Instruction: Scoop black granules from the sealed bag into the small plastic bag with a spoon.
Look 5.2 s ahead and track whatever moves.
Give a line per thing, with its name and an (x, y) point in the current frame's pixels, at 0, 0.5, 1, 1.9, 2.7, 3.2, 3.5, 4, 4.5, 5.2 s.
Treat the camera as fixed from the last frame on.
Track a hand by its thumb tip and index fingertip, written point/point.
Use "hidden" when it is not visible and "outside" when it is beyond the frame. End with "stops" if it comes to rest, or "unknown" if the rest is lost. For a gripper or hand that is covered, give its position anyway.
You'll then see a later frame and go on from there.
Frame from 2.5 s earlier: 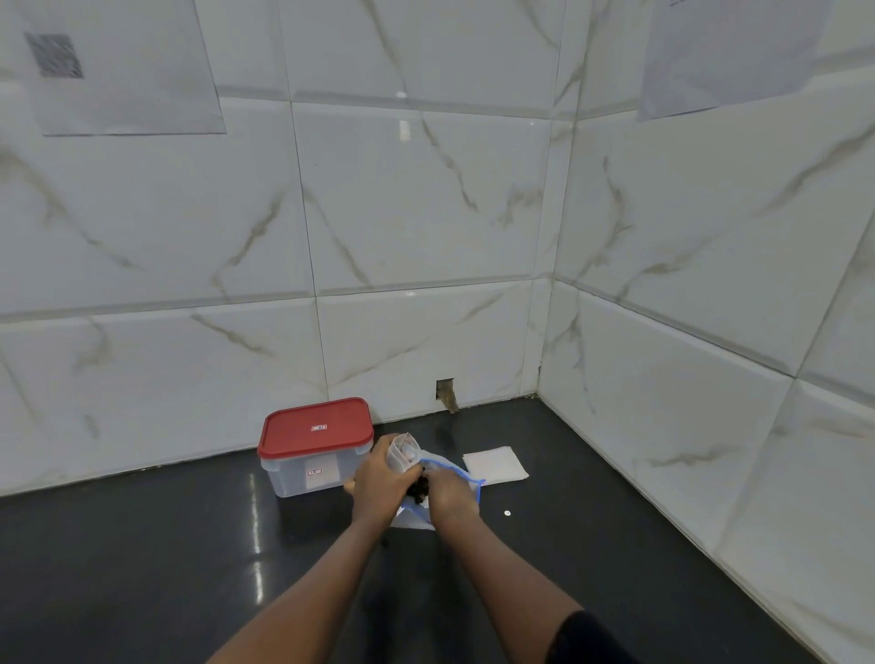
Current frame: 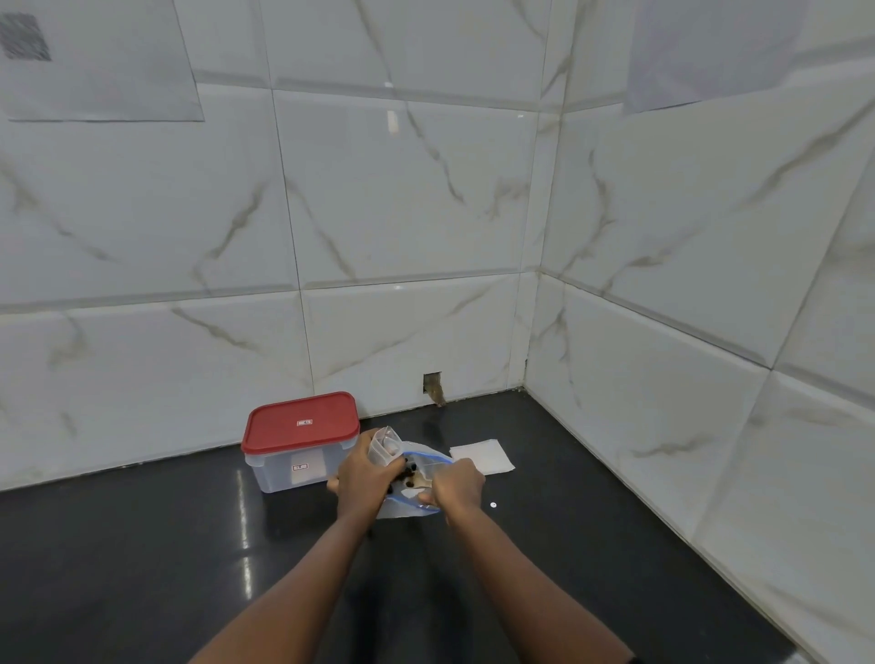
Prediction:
large clear bag with blue zipper: (417, 485) (413, 475) (406, 472) (401, 472) (402, 479) (401, 481) (400, 484) (399, 491) stops
wooden spoon: (420, 483) hidden hidden hidden (387, 483) (385, 484) (389, 484) (380, 498) (370, 505) (378, 498)
small clear plastic bag: (386, 446) (379, 437) (372, 437) (367, 437) (369, 445) (365, 454) stops
left hand: (405, 452)/(389, 433) (396, 445)/(387, 424) (389, 442)/(376, 423) (386, 442)/(370, 422) (388, 451)/(375, 431) (385, 458)/(373, 439) stops

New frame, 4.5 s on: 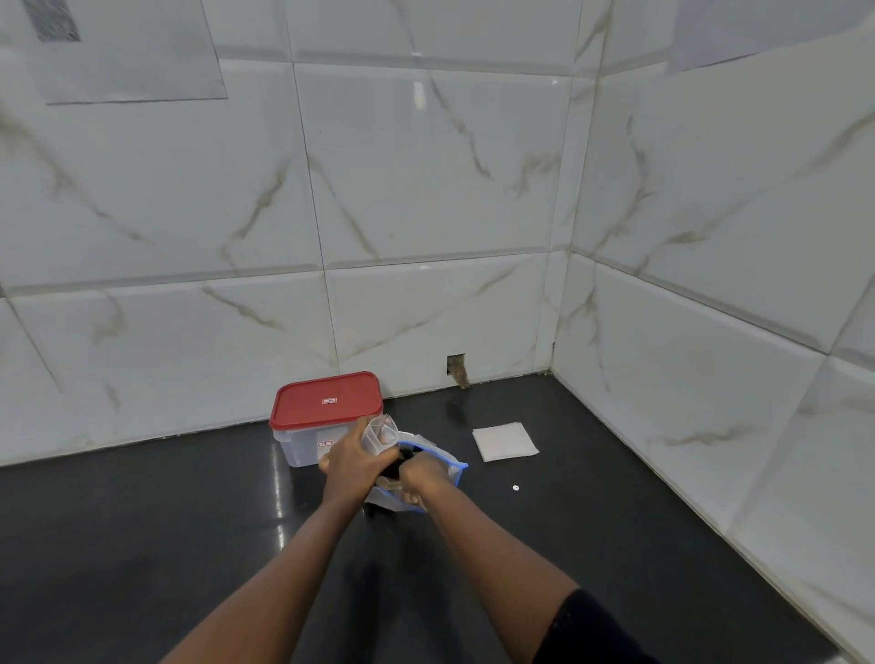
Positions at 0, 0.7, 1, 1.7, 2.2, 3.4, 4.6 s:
large clear bag with blue zipper: (414, 472) (417, 469) (419, 463) (436, 462) (434, 455) (418, 446) (424, 459)
wooden spoon: (391, 483) (399, 477) (426, 458) (457, 400) (428, 400) hidden hidden
small clear plastic bag: (379, 435) (383, 432) (389, 425) (404, 425) (403, 421) (384, 426) (385, 434)
left hand: (404, 443)/(389, 422) (405, 440)/(392, 421) (406, 432)/(393, 414) (428, 439)/(408, 410) (424, 428)/(402, 404) (385, 458)/(393, 408) (392, 462)/(389, 415)
right hand: (407, 463)/(396, 465) (421, 454)/(406, 450) (447, 452)/(441, 446) (508, 392)/(491, 397) (468, 389)/(442, 376) (390, 460)/(405, 467) (380, 469)/(390, 472)

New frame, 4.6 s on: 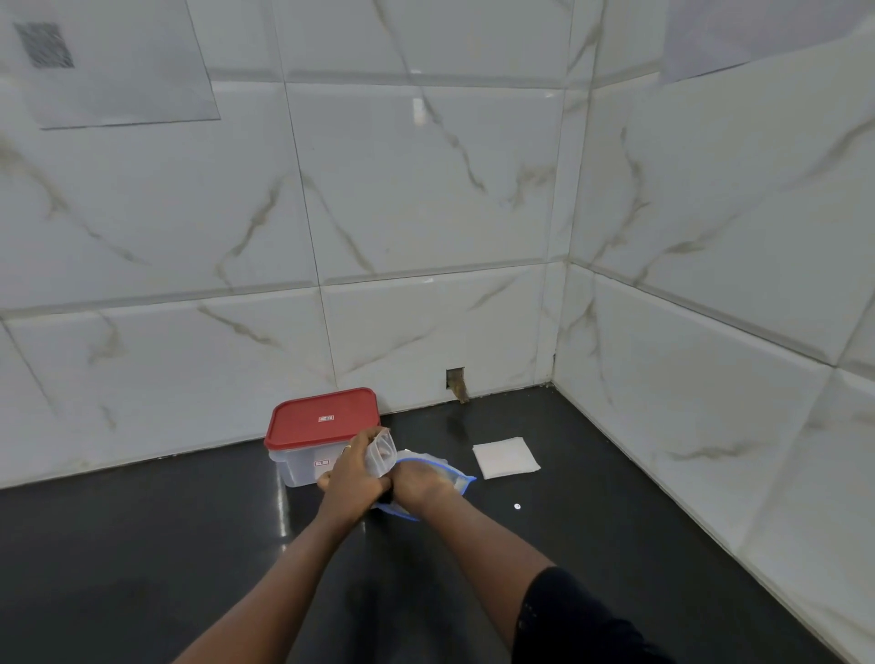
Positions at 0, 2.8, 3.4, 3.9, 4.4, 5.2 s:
left hand: (387, 483)/(385, 434) (382, 478)/(380, 442) (400, 468)/(391, 435) (388, 478)/(379, 440) (384, 476)/(380, 433) (387, 483)/(379, 441)
right hand: (376, 490)/(387, 493) (416, 469)/(400, 462) (437, 483)/(421, 462) (409, 471)/(405, 462) (395, 463)/(400, 479) (419, 471)/(426, 474)

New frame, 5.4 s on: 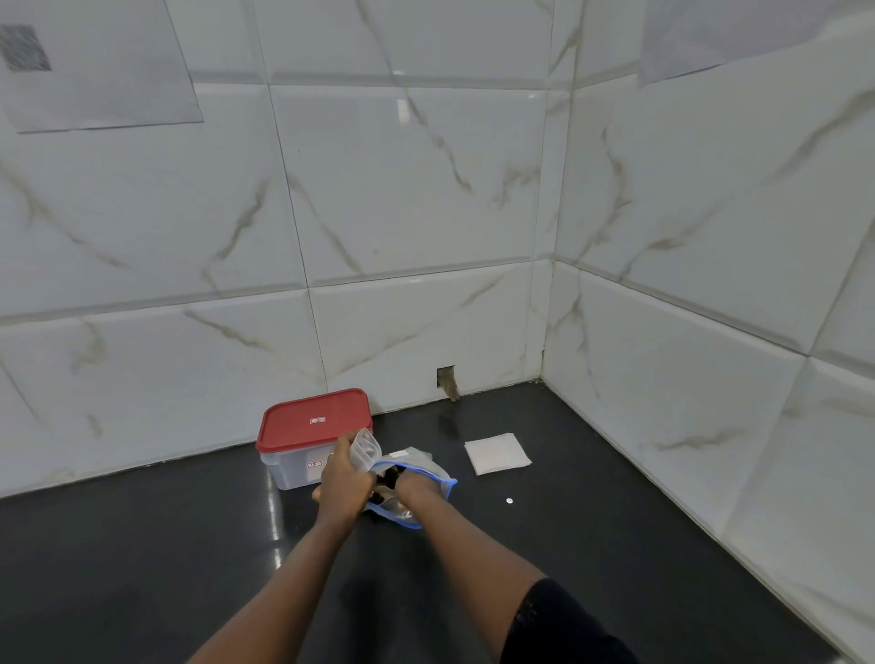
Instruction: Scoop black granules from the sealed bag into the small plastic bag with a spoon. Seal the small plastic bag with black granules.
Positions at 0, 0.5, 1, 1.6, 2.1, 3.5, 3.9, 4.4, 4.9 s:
large clear bag with blue zipper: (409, 486) (418, 479) (421, 483) (433, 478) (432, 474) (437, 472) (428, 482) (420, 499) (420, 499)
wooden spoon: (388, 494) (399, 492) (413, 503) (439, 496) (477, 474) (472, 429) (453, 468) (469, 530) (469, 530)
small clear plastic bag: (365, 450) (379, 451) (383, 458) (398, 453) (407, 448) (404, 438) (417, 451) (426, 445) (450, 434)
left hand: (378, 478)/(371, 441) (390, 469)/(383, 435) (394, 474)/(386, 438) (415, 469)/(398, 435) (425, 469)/(408, 433) (430, 459)/(404, 423) (442, 472)/(424, 433) (423, 405)/(438, 428) (429, 407)/(439, 405)
right hand: (405, 466)/(407, 470) (414, 476)/(401, 465) (443, 485)/(443, 483) (477, 479)/(475, 477) (520, 460)/(521, 457) (516, 410)/(501, 416) (475, 462)/(468, 471) (444, 441)/(453, 449) (477, 416)/(475, 415)

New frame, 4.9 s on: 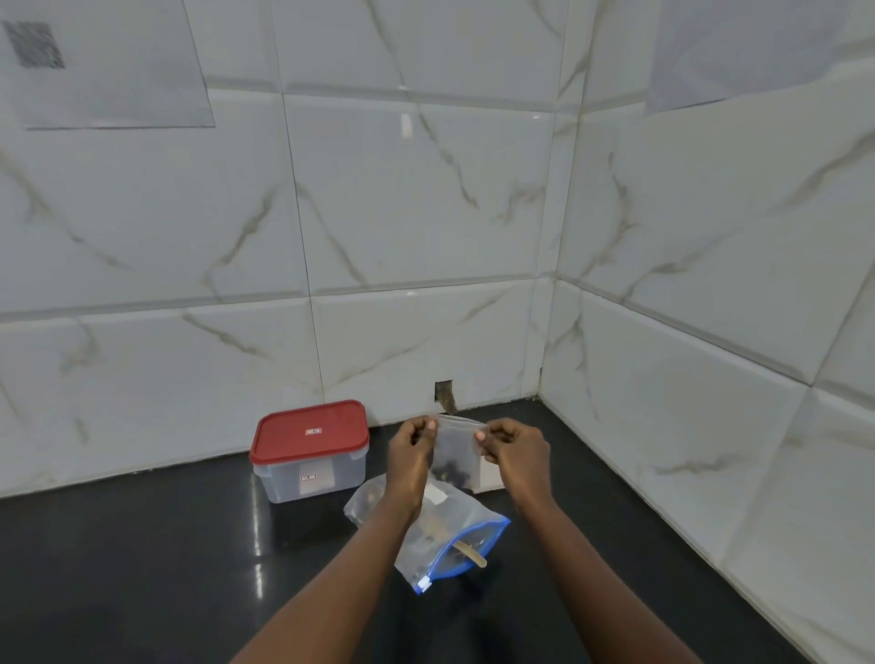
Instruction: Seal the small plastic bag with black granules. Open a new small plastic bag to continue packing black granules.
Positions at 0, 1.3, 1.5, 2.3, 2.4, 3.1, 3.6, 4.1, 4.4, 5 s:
small clear plastic bag: (455, 453) (497, 467) (516, 472) (577, 506) (583, 507) (589, 514) stops
small clear plastic bag: hidden hidden hidden hidden hidden hidden (507, 461) (509, 431) (493, 439) (471, 453)
left hand: (431, 423)/(440, 422) (493, 443)/(492, 439) (511, 448)/(512, 441) (568, 472)/(569, 483) (573, 480)/(572, 482) (508, 454)/(510, 439) (486, 454)/(482, 442) (507, 420)/(512, 437) (490, 424)/(495, 439) (466, 435)/(473, 445)
right hand: (479, 434)/(477, 433) (512, 439)/(507, 436) (534, 445)/(523, 440) (609, 494)/(596, 487) (612, 501)/(600, 494) (562, 471)/(565, 471) (530, 469)/(532, 464) (508, 440)/(514, 433) (489, 440)/(498, 434) (477, 451)/(472, 444)

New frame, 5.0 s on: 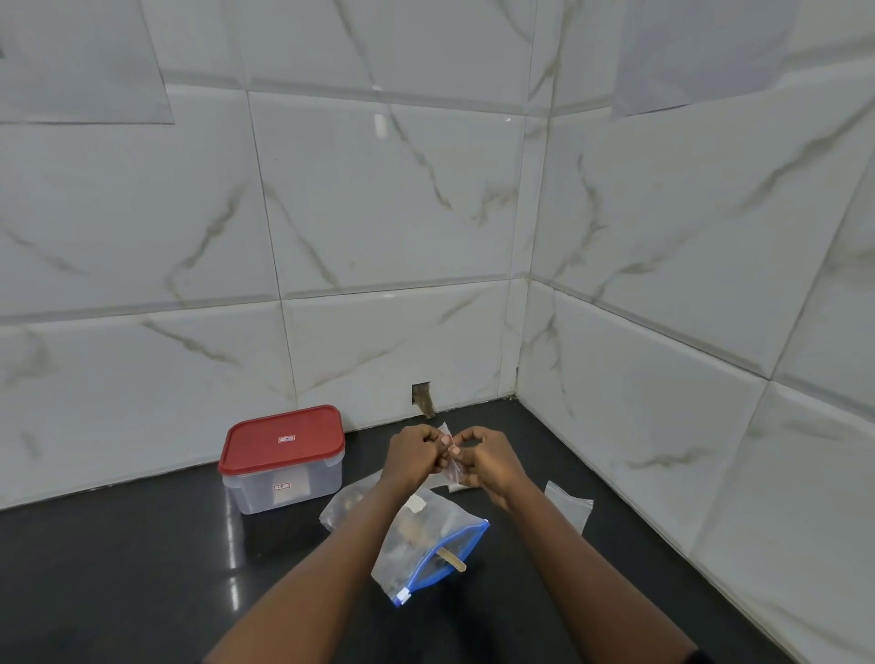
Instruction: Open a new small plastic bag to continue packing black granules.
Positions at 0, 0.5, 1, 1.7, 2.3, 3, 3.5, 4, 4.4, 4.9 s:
large clear bag with blue zipper: (409, 534) (409, 534) (409, 534) (403, 537) (395, 500) (381, 512) (370, 508) (370, 503) (369, 501) (381, 502)
wooden spoon: (442, 552) (442, 552) (442, 552) (451, 558) (417, 537) (379, 513) (351, 516) (342, 513) (339, 509) (349, 510)
small clear plastic bag: (448, 456) (444, 468) (459, 463) (455, 493) (404, 449) (367, 464) (343, 467) stops
left hand: (443, 438)/(450, 447) (449, 450)/(428, 457) (474, 497)/(464, 435) (472, 527)/(455, 470) (418, 469)/(406, 433) (382, 489)/(380, 446) (365, 489)/(351, 458) (360, 486)/(345, 454) (357, 486)/(342, 456) (362, 481)/(342, 464)
right hand: (454, 453)/(449, 447) (454, 463)/(446, 458) (457, 467)/(454, 442) (466, 560)/(471, 563) (421, 542)/(420, 533) (405, 504)/(395, 504) (384, 505)/(370, 504) (362, 500)/(346, 493) (361, 497)/(347, 490) (376, 505)/(360, 493)

